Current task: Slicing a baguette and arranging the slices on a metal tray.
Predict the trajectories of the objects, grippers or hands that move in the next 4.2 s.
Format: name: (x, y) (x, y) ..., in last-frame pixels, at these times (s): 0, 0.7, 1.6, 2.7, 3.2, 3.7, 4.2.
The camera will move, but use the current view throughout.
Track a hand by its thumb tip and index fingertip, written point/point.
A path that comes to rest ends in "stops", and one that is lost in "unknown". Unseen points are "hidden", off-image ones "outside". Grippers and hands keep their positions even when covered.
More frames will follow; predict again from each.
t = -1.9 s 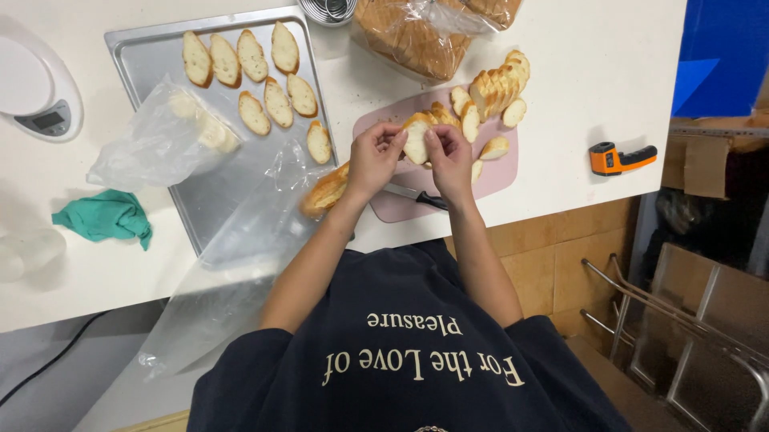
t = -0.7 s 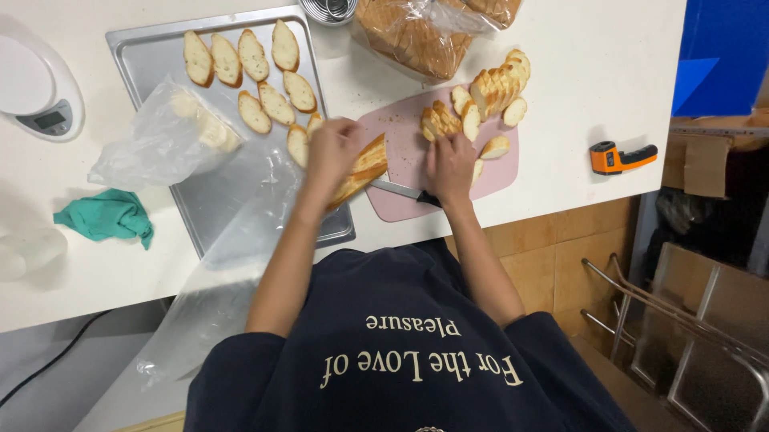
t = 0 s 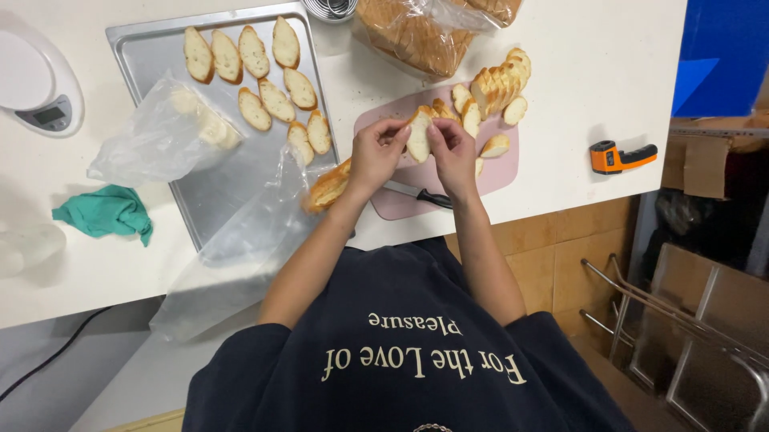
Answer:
oval baguette slice: (418, 137) (408, 141) (399, 131) (467, 121) (409, 130) (397, 131) (391, 124)
plastic bag of butter: (175, 136) (175, 136) (175, 136) (153, 147) (145, 167) stops
left hand: (408, 129)/(409, 125) (401, 121)/(399, 120) (388, 116)/(388, 124) (204, 111)/(180, 101) (325, 131)/(331, 118) (393, 113)/(391, 115) (382, 111)/(381, 108)
right hand: (432, 126)/(426, 124) (418, 127)/(416, 124) (412, 124)/(411, 114) (468, 123)/(479, 122) (430, 124)/(424, 121) (416, 118)/(411, 119) (404, 128)/(405, 117)

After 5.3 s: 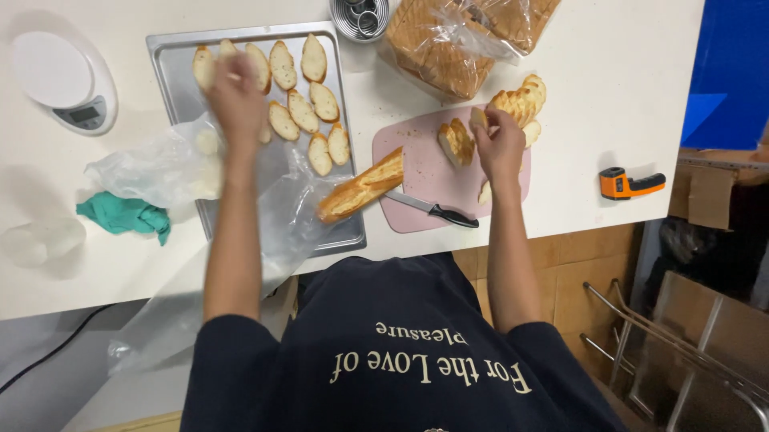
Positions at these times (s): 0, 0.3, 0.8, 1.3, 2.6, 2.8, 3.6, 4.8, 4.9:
oval baguette slice: (479, 120) (437, 144) (439, 143) (399, 119) (192, 76) stops
oval baguette slice: hidden hidden hidden hidden (435, 136) (437, 139) (324, 109) (241, 112) (241, 112)
oval baguette slice: hidden hidden hidden hidden (468, 129) (468, 129) (468, 129) (427, 146) (426, 145)
left hand: (245, 59)/(246, 61) (436, 139)/(435, 133) (432, 129)/(429, 131) (386, 123)/(385, 121) (429, 134)/(427, 135) (428, 136)/(425, 136) (309, 105)/(312, 107) (418, 138)/(417, 137) (417, 138)/(415, 137)
right hand: (473, 126)/(485, 111) (442, 138)/(440, 130) (452, 133)/(445, 132) (468, 124)/(464, 117) (441, 138)/(443, 134) (445, 136)/(440, 135) (479, 138)/(483, 126) (438, 146)/(434, 145) (438, 145)/(434, 144)

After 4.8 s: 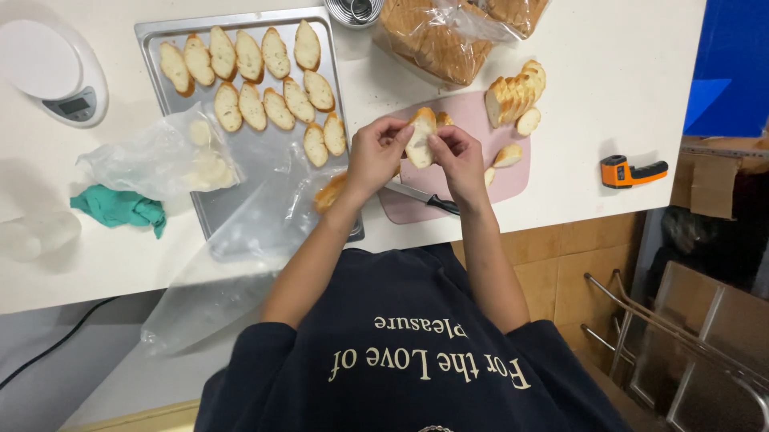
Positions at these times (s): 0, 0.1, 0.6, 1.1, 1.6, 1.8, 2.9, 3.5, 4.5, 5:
oval baguette slice: (421, 138) (419, 137) (276, 116) (282, 148) stops
oval baguette slice: hidden hidden (447, 132) (455, 127) (450, 159) (450, 144) (423, 136) (417, 142) (264, 157) (251, 160)
oval baguette slice: hidden hidden hidden hidden (440, 146) (418, 149) (393, 142) (389, 141) (382, 124) (378, 115)
left hand: (411, 129)/(410, 128) (410, 129)/(409, 128) (264, 106)/(257, 105) (271, 145)/(257, 139) (446, 148)/(435, 129) (425, 141)/(428, 135) (416, 134)/(408, 133) (412, 132)/(407, 130) (254, 157)/(249, 165) (369, 131)/(364, 111)
right hand: (432, 137)/(428, 137) (432, 136)/(428, 135) (456, 138)/(467, 123) (456, 132)/(461, 133) (454, 146)/(456, 138) (458, 140)/(455, 137) (436, 133)/(431, 131) (425, 136)/(421, 132) (437, 131)/(432, 125) (379, 131)/(377, 121)

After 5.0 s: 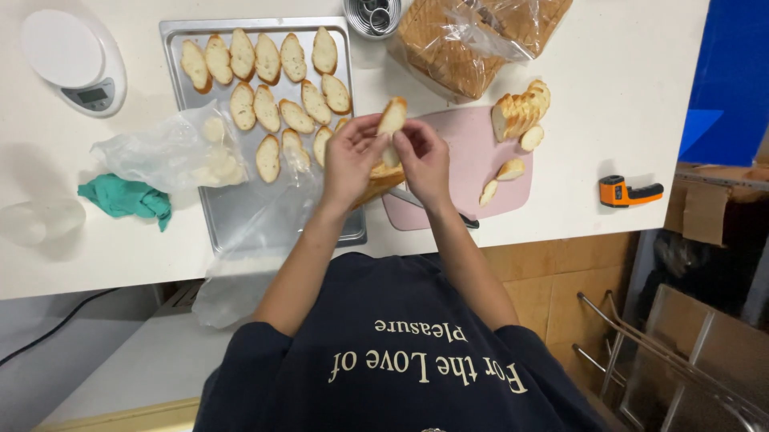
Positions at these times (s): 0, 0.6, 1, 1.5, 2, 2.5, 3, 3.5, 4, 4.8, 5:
oval baguette slice: (390, 124) (403, 141) (403, 141) (322, 112) (292, 108) (282, 106) (282, 106) (282, 106) (294, 110) (230, 136) (232, 128)
bunch of baguette slices: (517, 114) (517, 114) (517, 114) (517, 114) (514, 112) (499, 120) (456, 147) (401, 149) stops
plastic bag of butter: (183, 149) (183, 149) (183, 149) (183, 149) (183, 149) (183, 149) (183, 149) (184, 151) (228, 215) (249, 208) (249, 208)
left hand: (387, 136)/(383, 117) (396, 127)/(396, 122) (392, 126)/(392, 125) (315, 114)/(314, 113) (313, 109)/(296, 93) (422, 158)/(421, 144) (320, 142)/(323, 135) (166, 164)/(156, 168) (221, 165)/(217, 160) (216, 126)/(206, 123) (219, 120)/(211, 118)
right hand: (396, 136)/(394, 127) (414, 136)/(410, 134) (416, 135)/(411, 135) (488, 124)/(498, 121) (491, 129)/(536, 103) (481, 143)/(514, 111) (448, 171)/(475, 137) (320, 125)/(325, 103) (284, 132)/(285, 100) (318, 142)/(307, 117) (298, 138)/(291, 120)

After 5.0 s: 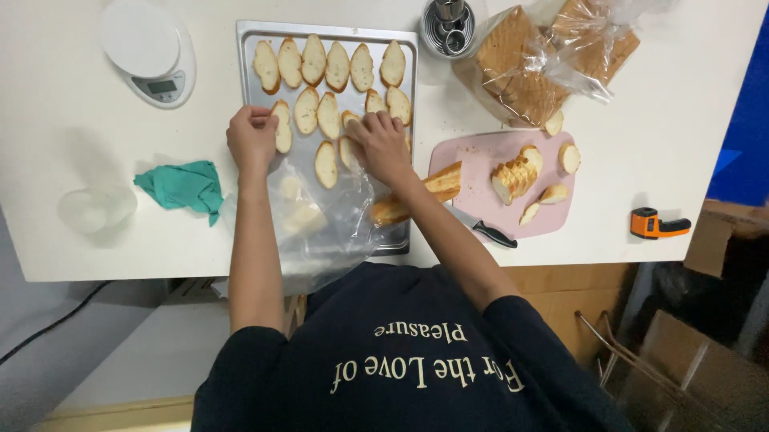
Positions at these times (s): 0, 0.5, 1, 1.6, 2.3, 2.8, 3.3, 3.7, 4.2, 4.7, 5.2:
oval baguette slice: (350, 154) (350, 154) (343, 157) (359, 151) (359, 151) (359, 151) (359, 151) (359, 151) (366, 151) (372, 154) (372, 154)
oval baguette slice: (326, 164) (326, 164) (326, 164) (326, 164) (326, 164) (326, 164) (326, 164) (326, 164) (326, 164) (346, 154) (355, 156)
oval baguette slice: (281, 126) (289, 127) (288, 122) (302, 110) stops
small baguette slice: (554, 122) (554, 122) (554, 122) (554, 122) (506, 155) (272, 114) stops
small round baguette slice: (570, 157) (570, 157) (570, 157) (570, 157) (570, 157) (573, 157) (508, 164) (344, 161) (306, 160) (323, 153) (328, 148)
oval baguette slice: (352, 122) (357, 115) (365, 113) stops
left hand: (275, 118)/(268, 115) (284, 118)/(277, 112) (282, 112)/(275, 105) (284, 118)/(277, 115) (468, 172)/(465, 155) (274, 112)/(260, 107) (319, 128)/(315, 125) (336, 157)/(334, 152) (307, 151)/(300, 145) (326, 145)/(315, 139) (327, 148)/(319, 140)
right hand: (356, 146)/(354, 127) (356, 136)/(366, 111) (357, 164)/(348, 148) (508, 148)/(514, 140) (508, 168)/(515, 166) (573, 159)/(592, 148) (513, 161)/(518, 156) (377, 178)/(377, 160) (356, 203)/(339, 171) (351, 207)/(339, 172) (544, 156)/(548, 153)

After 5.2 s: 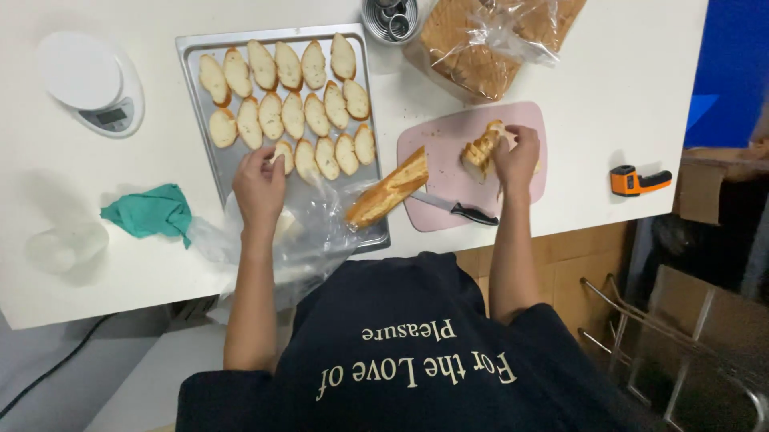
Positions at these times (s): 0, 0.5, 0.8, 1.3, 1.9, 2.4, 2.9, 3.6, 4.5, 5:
small baguette slice: (497, 131) (504, 144) (473, 158) (248, 159) (265, 163) stops
oval baguette slice: hidden hidden hidden hidden (499, 164) (375, 153) (227, 165) (237, 167) stops
small baguette slice: hidden hidden hidden (470, 144) (470, 144) (470, 142) (471, 139) (382, 179) stops
bunch of baguette slices: (481, 150) (481, 150) (481, 150) (481, 150) (481, 150) (481, 150) (481, 150) (481, 150) (455, 177) (465, 176)
long clear plastic bag: (306, 246) (306, 246) (306, 246) (306, 246) (306, 246) (306, 246) (306, 246) (302, 266) (308, 266) (310, 262)
left hand: (280, 158)/(270, 150) (401, 167)/(399, 157) (465, 166)/(462, 156) (246, 160)/(237, 159) (258, 169)/(247, 168) (376, 158)/(372, 151) (227, 165)/(214, 161) (366, 236)/(358, 214) (350, 212)/(344, 194) (338, 201)/(329, 182)
right hand: (505, 132)/(509, 128) (502, 145)/(506, 141) (485, 158)/(480, 150) (479, 158)/(491, 148) (499, 164)/(508, 150) (456, 150)/(457, 138) (473, 136)/(483, 127) (389, 178)/(393, 165) (451, 182)/(468, 156) (457, 177)/(473, 158)

